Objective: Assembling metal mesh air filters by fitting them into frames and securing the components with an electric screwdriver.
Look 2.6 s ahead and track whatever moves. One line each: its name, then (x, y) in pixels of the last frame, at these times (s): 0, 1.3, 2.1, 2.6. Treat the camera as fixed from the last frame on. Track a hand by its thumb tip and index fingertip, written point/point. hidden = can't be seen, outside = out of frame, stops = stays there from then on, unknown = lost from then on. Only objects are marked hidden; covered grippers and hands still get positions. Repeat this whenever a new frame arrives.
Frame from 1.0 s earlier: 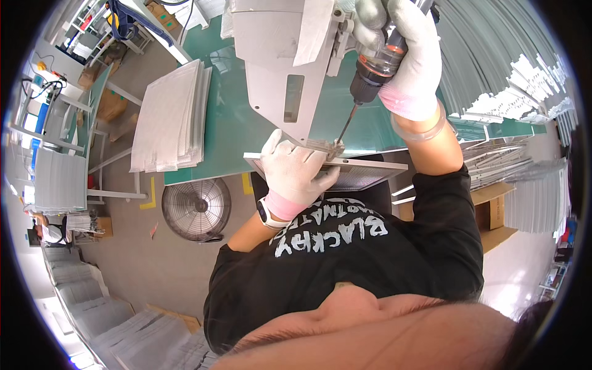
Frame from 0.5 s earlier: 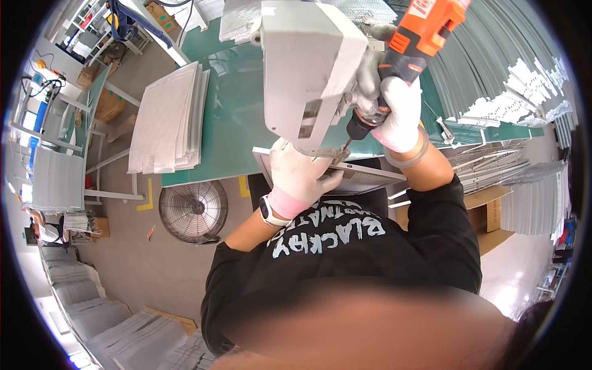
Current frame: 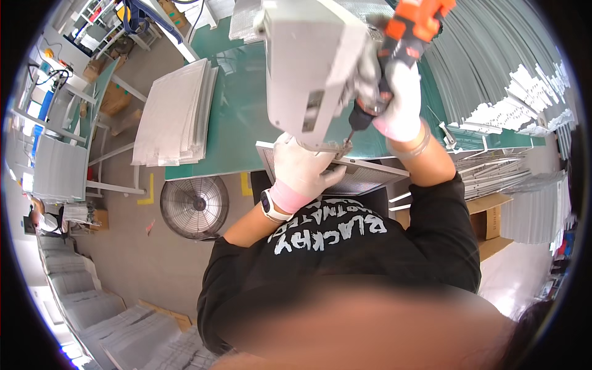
orange and black electric screwdriver: (398, 57) hidden outside outside
framed metal mesh filter: (346, 172) (321, 115) (170, 113) (126, 108)
left hand: (339, 166)/(343, 147) (322, 66)/(312, 59) (184, 146)/(160, 141) (97, 153)/(106, 146)
right hand: (396, 58)/(374, 22) (439, 8)/outside unknown

